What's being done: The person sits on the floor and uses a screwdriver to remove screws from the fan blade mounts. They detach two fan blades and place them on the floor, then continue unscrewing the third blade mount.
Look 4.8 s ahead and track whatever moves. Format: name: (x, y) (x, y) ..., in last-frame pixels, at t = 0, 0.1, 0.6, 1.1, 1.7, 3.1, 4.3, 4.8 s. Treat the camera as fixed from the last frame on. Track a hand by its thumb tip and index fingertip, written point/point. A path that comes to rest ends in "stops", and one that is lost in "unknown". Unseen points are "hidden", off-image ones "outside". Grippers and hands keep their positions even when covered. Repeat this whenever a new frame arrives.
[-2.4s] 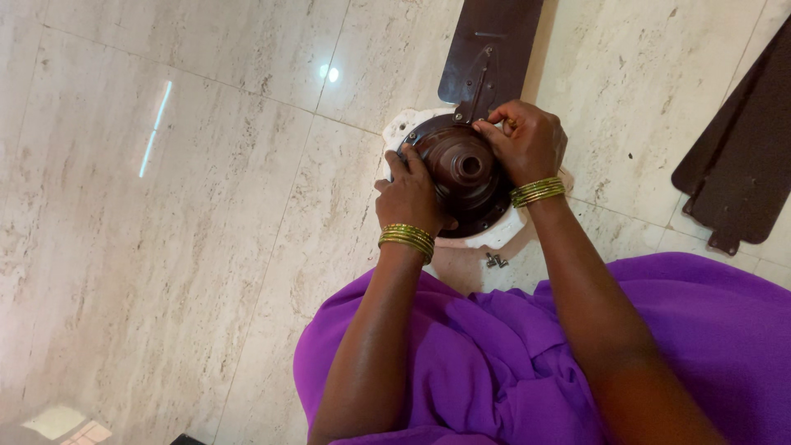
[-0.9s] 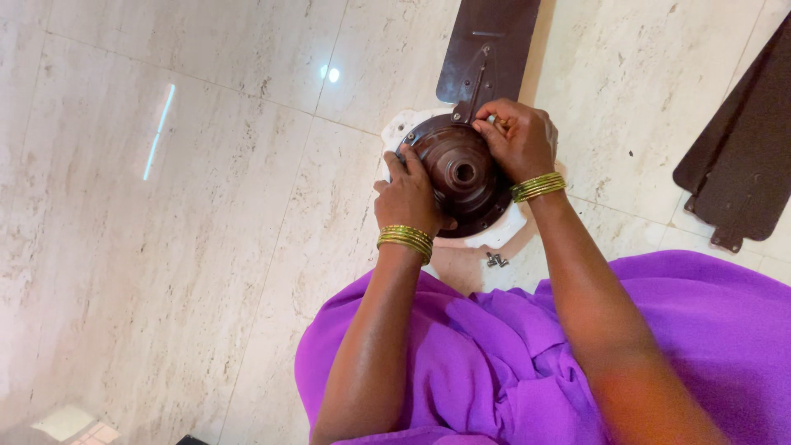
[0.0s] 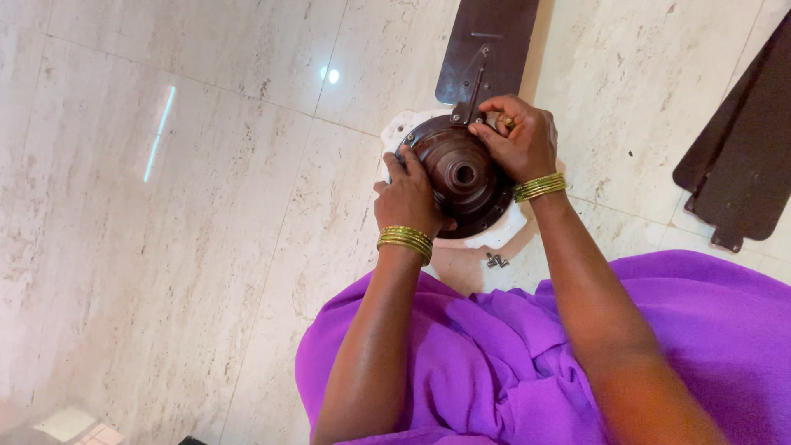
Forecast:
yellow-handled screwdriver: (504, 121) (504, 121) (503, 123) (500, 121) (573, 145) hidden (579, 218) (567, 213)
small metal screw: (478, 120) (478, 119) (478, 119) (479, 118) hidden hidden (545, 248) (545, 248)
left hand: (451, 231)/(400, 145) (452, 229)/(400, 144) (451, 230)/(400, 144) (454, 229)/(401, 144) (452, 227)/(400, 142) (420, 265)/(411, 260) (421, 222)/(407, 219) (443, 205)/(420, 196)
right hand: (473, 126)/(485, 112) (469, 123)/(489, 117) (478, 126)/(481, 111) (481, 120)/(483, 112) (554, 139)/(556, 134) (529, 255)/(550, 248) (552, 225)/(565, 216) (538, 215)/(560, 202)

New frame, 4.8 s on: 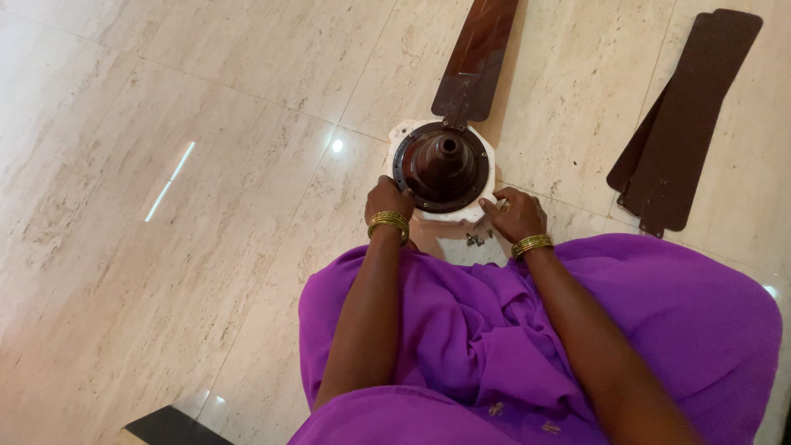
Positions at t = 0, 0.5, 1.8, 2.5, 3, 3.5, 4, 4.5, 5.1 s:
yellow-handled screwdriver: (502, 204) (495, 192) (496, 102) (443, 98) (445, 97) (435, 100) stops
left hand: (411, 190)/(394, 185) (415, 170)/(404, 152) (418, 182)/(413, 148) stops
right hand: (481, 203)/(497, 199) (473, 202)/(490, 202) (494, 100)/(501, 86) (437, 97)/(441, 84) (439, 96)/(442, 83) (435, 99)/(426, 71) (431, 91)/(443, 79) (428, 90)/(433, 85) (429, 93)/(445, 88)

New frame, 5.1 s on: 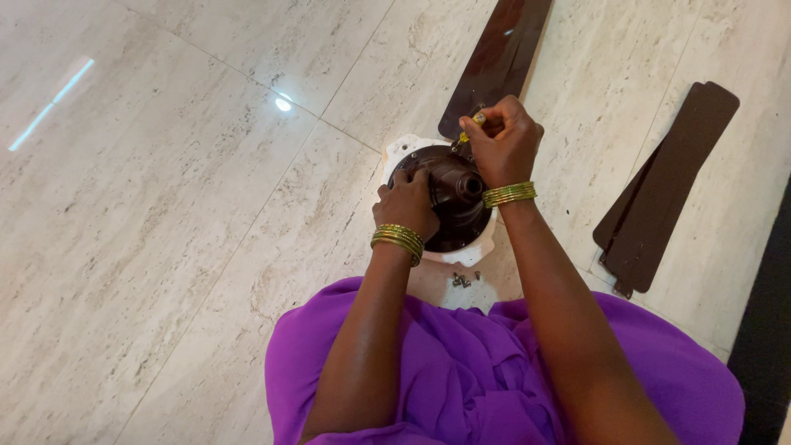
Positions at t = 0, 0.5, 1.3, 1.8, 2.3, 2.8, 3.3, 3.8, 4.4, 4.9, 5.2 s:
right hand: (462, 120)/(486, 122) (461, 121)/(477, 117) (481, 109)/(488, 98) (464, 111)/(481, 110) (477, 116)/(483, 103) (471, 105)/(489, 96) (475, 112)/(482, 104) (468, 111)/(481, 104) (475, 118)/(482, 104) (476, 118)/(482, 104) (490, 115)/(493, 99)

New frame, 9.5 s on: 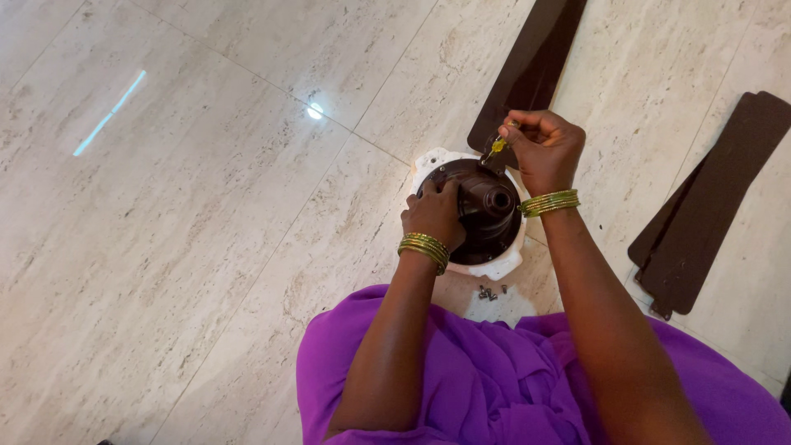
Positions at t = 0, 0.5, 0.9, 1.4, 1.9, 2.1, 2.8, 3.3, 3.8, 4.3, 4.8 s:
yellow-handled screwdriver: (499, 143) (502, 137) (500, 135) (498, 139) (524, 139) (507, 156) (503, 163) (498, 162) (498, 157) stops
right hand: (502, 127)/(511, 114) (503, 124)/(516, 105) (507, 121)/(510, 103) (502, 123)/(506, 107) (503, 136)/(509, 130) (481, 162)/(491, 156) (479, 168)/(487, 160) (479, 167)/(483, 161) (474, 169)/(487, 165) (477, 167)/(483, 159) (474, 163)/(490, 165)

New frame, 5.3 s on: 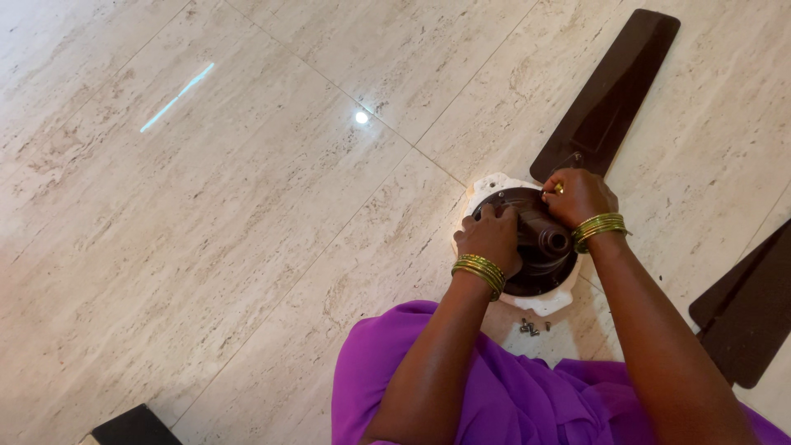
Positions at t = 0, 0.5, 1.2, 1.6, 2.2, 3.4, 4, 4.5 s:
yellow-handled screwdriver: (559, 188) (558, 188) (561, 191) (604, 201) (592, 324) (585, 333) (586, 328) (637, 275)
small metal screw: (544, 190) (542, 188) (548, 189) (587, 196) hidden hidden (578, 345) (596, 342)
left hand: (511, 257)/(510, 217) (513, 257)/(511, 217) (513, 257)/(510, 215) (510, 257)/(510, 218) (505, 255)/(512, 214) (489, 258)/(491, 223) (479, 257)/(457, 246) (487, 251)/(459, 227)
right hand: (539, 196)/(548, 191) (536, 192)/(555, 194) (549, 195)/(555, 190) (588, 195)/(598, 197) (580, 329)/(582, 325) (568, 340)/(578, 327) (560, 332)/(576, 322) (611, 265)/(628, 260)

